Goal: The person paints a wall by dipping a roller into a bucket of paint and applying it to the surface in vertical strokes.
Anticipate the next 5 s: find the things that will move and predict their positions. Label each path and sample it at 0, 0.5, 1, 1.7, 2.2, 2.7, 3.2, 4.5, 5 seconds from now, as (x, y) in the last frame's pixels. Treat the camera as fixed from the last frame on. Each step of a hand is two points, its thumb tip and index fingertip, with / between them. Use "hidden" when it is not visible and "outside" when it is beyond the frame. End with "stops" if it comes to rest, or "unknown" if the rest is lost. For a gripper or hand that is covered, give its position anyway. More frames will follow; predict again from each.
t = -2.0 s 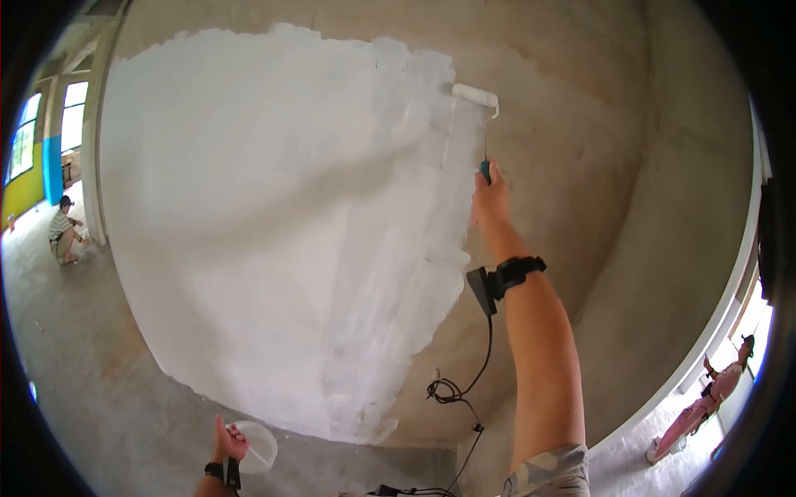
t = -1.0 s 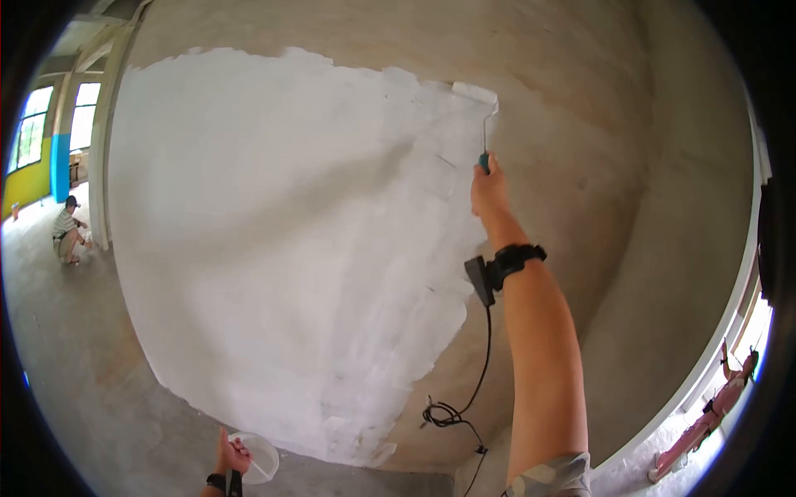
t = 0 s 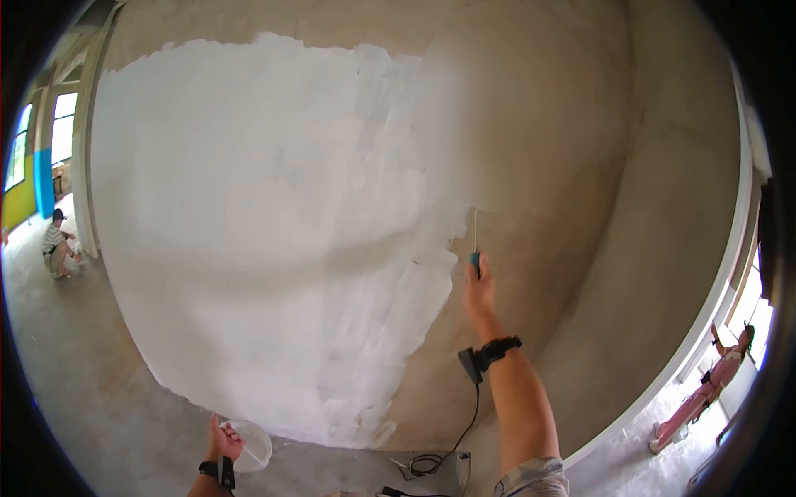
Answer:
small paint roller with teal handle: (475, 217) (500, 105) (464, 277) (452, 261) (436, 283) (431, 247) (452, 125) (358, 329) (346, 388)
small clear plastic paint bucket: (247, 446) (255, 454) (254, 445) (251, 457) (248, 451) (237, 455) (237, 462) (243, 464) (238, 469)
left hand: (214, 412)/(227, 426) (217, 422)/(232, 435) (222, 411)/(235, 425) (217, 419)/(232, 433) (212, 420)/(226, 433) (205, 424)/(219, 437) (202, 433)/(217, 444) (206, 441)/(221, 451) (206, 446)/(220, 457)
right hand: (472, 265)/(480, 251) (508, 154)/(517, 144) (461, 327)/(471, 313) (451, 315)/(459, 301) (428, 338)/(439, 323) (425, 306)/(435, 288) (440, 180)/(451, 169) (349, 378)/(360, 362) (347, 402)/(351, 395)

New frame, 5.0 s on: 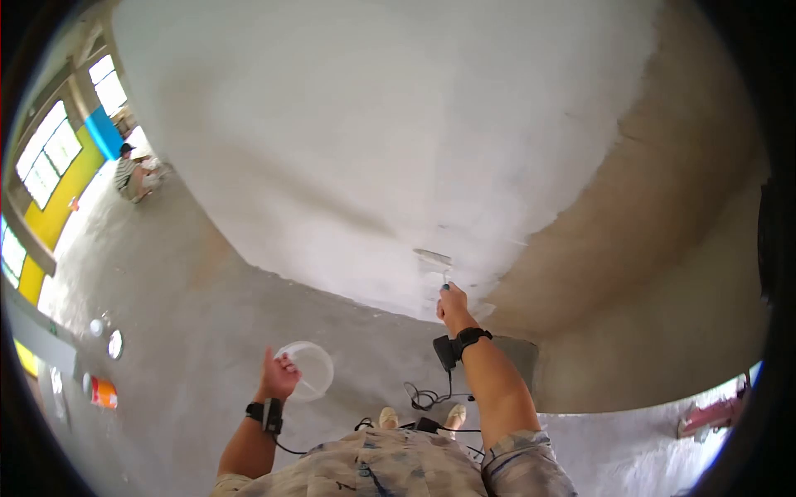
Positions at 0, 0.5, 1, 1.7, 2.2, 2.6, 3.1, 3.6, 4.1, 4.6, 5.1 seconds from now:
small paint roller with teal handle: (443, 270) (567, 201) (604, 171) (498, 295) (540, 249) (490, 295) (504, 288) (509, 281) (458, 307) (479, 284) (478, 292)
small clear plastic paint bucket: (303, 370) (307, 363) (318, 364) (312, 381) (315, 367) (318, 370) (324, 393) (342, 379) (379, 367) stops
left hand: (271, 346)/(285, 358) (277, 333)/(291, 347) (278, 333)/(292, 347) (270, 358)/(287, 369) (281, 347)/(296, 357) (282, 350)/(298, 362) (291, 383)/(304, 390) (313, 371)/(325, 380) (354, 367)/(365, 374) (370, 371)/(381, 379) (369, 370)/(381, 377)
right hand: (441, 288)/(448, 278) (571, 276)/(574, 251) (592, 271)/(599, 247) (496, 320)/(499, 308) (551, 296)/(554, 275) (492, 318)/(497, 307) (514, 312)/(516, 303) (519, 309)/(522, 300) (459, 322)/(463, 316) (491, 318)/(498, 306) (481, 327)/(490, 317)

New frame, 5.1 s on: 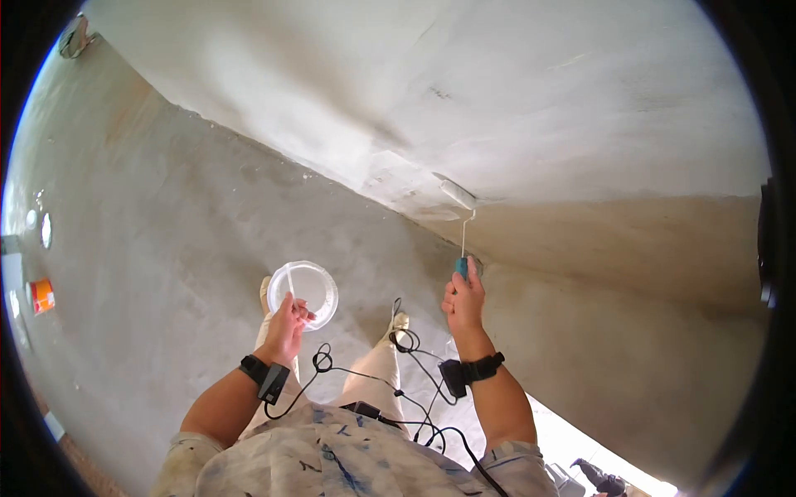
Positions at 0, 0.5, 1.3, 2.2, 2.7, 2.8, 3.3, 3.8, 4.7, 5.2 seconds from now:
small paint roller with teal handle: (465, 220) (463, 226) (457, 229) (442, 233) (457, 246) (449, 243) (447, 238) (344, 279) (359, 274) (403, 216)
small clear plastic paint bucket: (302, 296) (305, 295) (308, 297) (316, 288) (317, 277) (315, 273) (316, 269) (311, 262) stops
left hand: (291, 294)/(306, 307) (290, 295)/(306, 308) (293, 293)/(308, 308) (298, 290)/(315, 301) (301, 277)/(317, 288) (301, 275)/(317, 286) (300, 273)/(309, 286) (307, 268)/(318, 280) stops
right hand: (456, 274)/(468, 258) (449, 266)/(463, 252) (453, 275)/(465, 259) (437, 266)/(447, 257) (454, 290)/(464, 277) (444, 284)/(455, 273) (444, 284)/(454, 272) (371, 332)/(371, 306) (365, 343)/(374, 319) (391, 258)/(406, 245)

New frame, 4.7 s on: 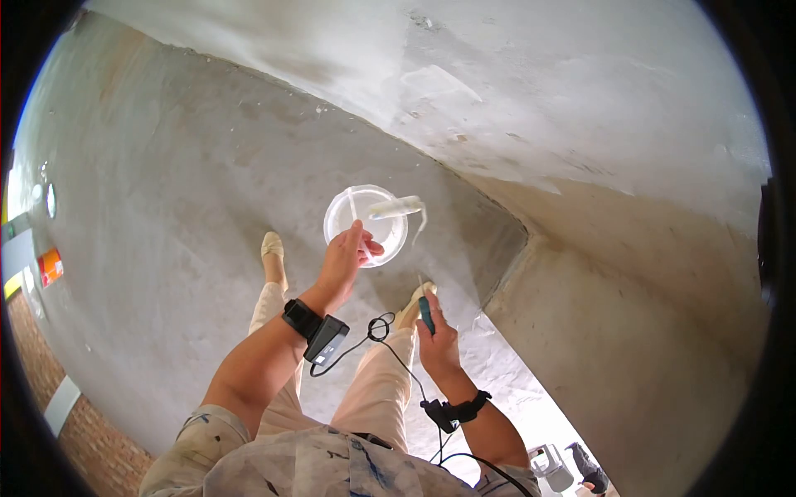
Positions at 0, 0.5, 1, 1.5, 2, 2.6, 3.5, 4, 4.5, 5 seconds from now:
small paint roller with teal handle: (415, 239) (466, 169) (489, 159) (426, 136) (494, 136) (422, 138) (441, 143) (454, 165) (511, 184) (472, 186)
small clear plastic paint bucket: (366, 226) (360, 223) (350, 232) (350, 226) (343, 221) (349, 209) (351, 211) (353, 217) (358, 222) (360, 219)
left hand: (358, 223)/(373, 239) (349, 225)/(366, 241) (342, 234)/(355, 249) (340, 236)/(353, 250) (339, 228)/(354, 243) (342, 230)/(358, 240) (340, 231)/(358, 243) (336, 234)/(353, 247) (340, 235)/(356, 247) (341, 229)/(355, 242)
right hand: (424, 321)/(434, 293) (452, 219)/(465, 203) (486, 218)/(495, 199) (422, 170)/(432, 161) (505, 202)/(508, 183) (422, 165)/(428, 158) (449, 177)/(453, 170) (457, 198)/(461, 189) (521, 240)/(523, 226) (469, 216)/(475, 208)

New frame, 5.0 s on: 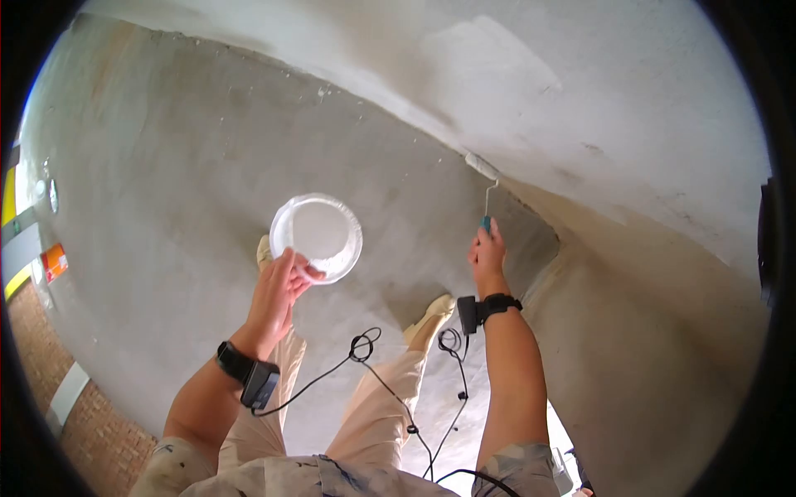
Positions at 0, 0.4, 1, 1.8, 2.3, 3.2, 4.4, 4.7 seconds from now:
small paint roller with teal handle: (489, 189) (440, 245) (359, 265) (502, 235) (482, 173) (479, 172) (504, 168) (473, 157)
small clear plastic paint bucket: (316, 237) (315, 235) (316, 244) (318, 249) (339, 238) (338, 230) (327, 229) (329, 232)
left hand: (288, 251)/(309, 267) (298, 241)/(317, 257) (308, 247)/(331, 265) (296, 250)/(325, 273) (319, 241)/(342, 261) (309, 246)/(330, 263) (296, 247)/(321, 267) (301, 250)/(324, 267)
right hand: (482, 229)/(492, 217) (451, 344)/(463, 313) (373, 329)/(379, 295) (449, 350)/(486, 311) (472, 224)/(487, 209) (475, 210)/(486, 199) (501, 224)/(511, 209) (472, 189)/(482, 181)

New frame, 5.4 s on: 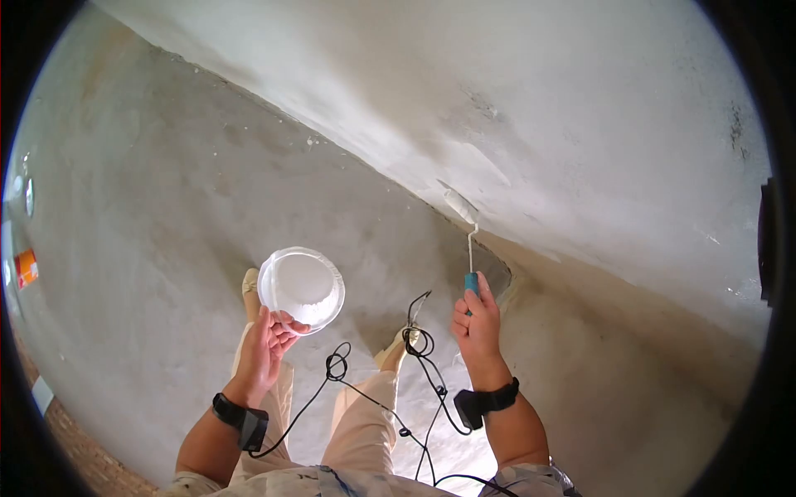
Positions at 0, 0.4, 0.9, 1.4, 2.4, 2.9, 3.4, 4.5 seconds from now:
small paint roller with teal handle: (470, 234) (421, 212) (514, 247) (565, 276) (515, 236) (555, 268) (469, 227) (579, 315)
small clear plastic paint bucket: (301, 290) (309, 288) (324, 311) (356, 350) (367, 346) (345, 337) (333, 288) (339, 358)
left hand: (261, 307)/(291, 322) (270, 315)/(299, 325) (284, 319)/(309, 334) (295, 350)/(325, 370) (309, 354)/(337, 372) (310, 339)/(331, 354) (293, 303)/(310, 318) (303, 359)/(325, 363)
right hand: (470, 292)/(477, 274) (418, 237)/(426, 228) (515, 308)/(517, 285) (545, 350)/(552, 317) (496, 297)/(504, 272) (539, 326)/(546, 304) (459, 258)/(467, 248) (544, 375)/(556, 349)

